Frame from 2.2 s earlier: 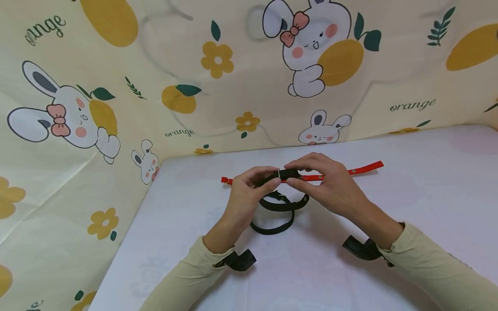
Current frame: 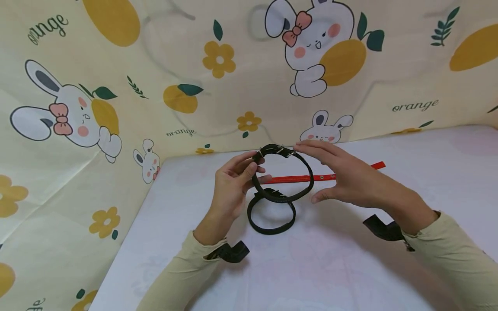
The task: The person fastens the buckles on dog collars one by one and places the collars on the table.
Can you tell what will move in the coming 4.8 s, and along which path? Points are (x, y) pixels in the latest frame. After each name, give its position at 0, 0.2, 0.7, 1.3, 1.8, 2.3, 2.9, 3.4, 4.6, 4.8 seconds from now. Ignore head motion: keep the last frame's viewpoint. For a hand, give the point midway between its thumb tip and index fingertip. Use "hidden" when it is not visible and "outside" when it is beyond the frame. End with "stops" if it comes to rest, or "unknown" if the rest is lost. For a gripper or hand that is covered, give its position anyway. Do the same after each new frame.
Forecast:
black dog collar: (283, 174) (284, 174) (289, 170) (292, 174) (313, 192) (324, 204) stops
left hand: (263, 158) (261, 158) (271, 166) (274, 173) (295, 190) (308, 201) (310, 202) (299, 195) (231, 182) (233, 182)
right hand: (306, 174) (306, 173) (312, 167) (314, 176) (331, 191) (343, 205) (342, 206) (347, 195) (377, 170) (377, 170)

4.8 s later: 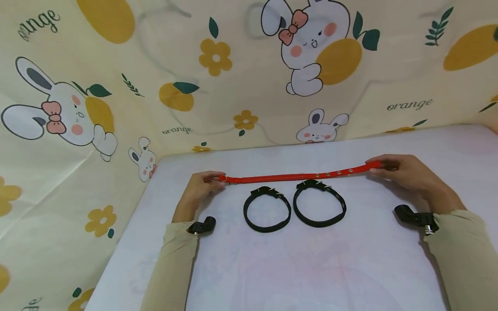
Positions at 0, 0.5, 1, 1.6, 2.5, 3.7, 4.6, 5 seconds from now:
red dog collar: (300, 177) (300, 177) (298, 176) (297, 181) (298, 187) (293, 186) stops
left hand: (229, 180) (230, 176) (230, 163) (237, 154) (259, 159) (281, 170) (283, 172) (285, 175)
right hand: (372, 168) (370, 163) (371, 148) (357, 141) (328, 149) (297, 175) (293, 177) (293, 177)

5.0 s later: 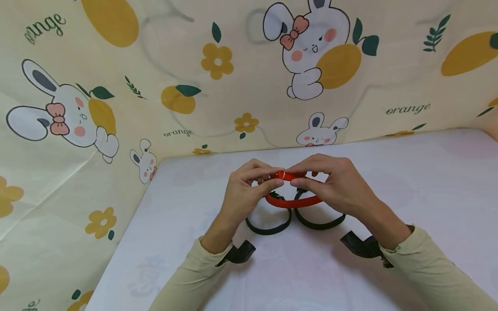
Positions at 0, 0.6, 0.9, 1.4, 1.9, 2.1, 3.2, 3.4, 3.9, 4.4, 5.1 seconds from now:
red dog collar: (293, 191) (290, 187) (290, 181) (293, 181) (293, 185) (292, 185) (294, 183) (293, 184) (292, 189) (293, 192) (292, 188)
left hand: (286, 177) (278, 168) (268, 161) (273, 164) (279, 169) (281, 170) (277, 167) (279, 169) (285, 174) (285, 175) (279, 172)
right hand: (294, 179) (295, 177) (302, 171) (303, 171) (301, 175) (299, 175) (302, 172) (301, 174) (297, 177) (293, 178) (300, 174)

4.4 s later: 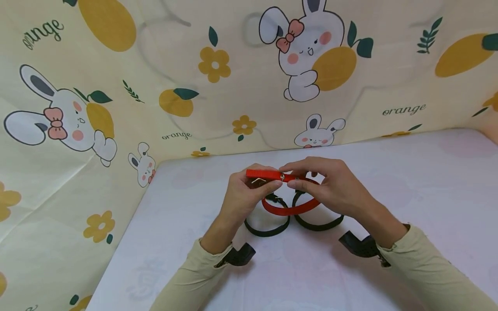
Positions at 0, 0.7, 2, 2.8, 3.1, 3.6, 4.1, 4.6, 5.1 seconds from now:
red dog collar: (290, 194) (290, 189) (288, 186) (281, 190) (281, 189) (284, 189) (286, 188) (288, 184) (284, 180)
left hand: (282, 177) (276, 174) (285, 177) (280, 175) (281, 174) (280, 172) (273, 166) (269, 164) (258, 157)
right hand: (291, 179) (297, 175) (293, 167) (291, 175) (292, 175) (288, 174) (288, 176) (291, 175) (292, 172)

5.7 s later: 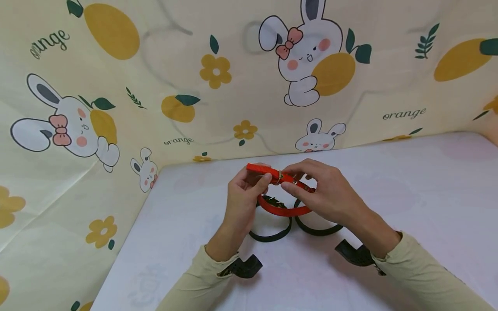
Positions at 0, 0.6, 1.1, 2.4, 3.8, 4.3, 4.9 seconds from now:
left hand: (272, 169) (262, 164) (272, 167) (282, 173) (276, 171) (273, 170) (263, 169)
right hand: (287, 181) (290, 183) (289, 182) (295, 174) stops

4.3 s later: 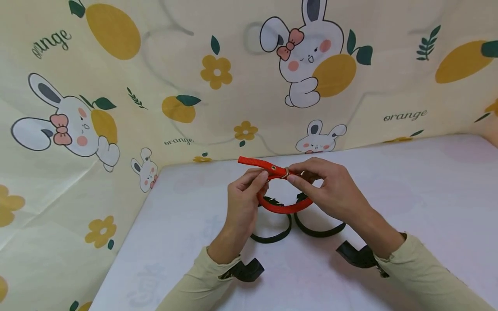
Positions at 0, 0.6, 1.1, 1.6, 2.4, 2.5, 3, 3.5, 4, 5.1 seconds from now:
left hand: (274, 171) (263, 170) (269, 169) (277, 175) (274, 172) (274, 172) (273, 173) (271, 170) (272, 170) (284, 179)
right hand: (292, 176) (292, 176) (295, 171) (298, 171) (301, 174) (301, 174) (307, 170) (306, 169) (307, 178) (293, 173)

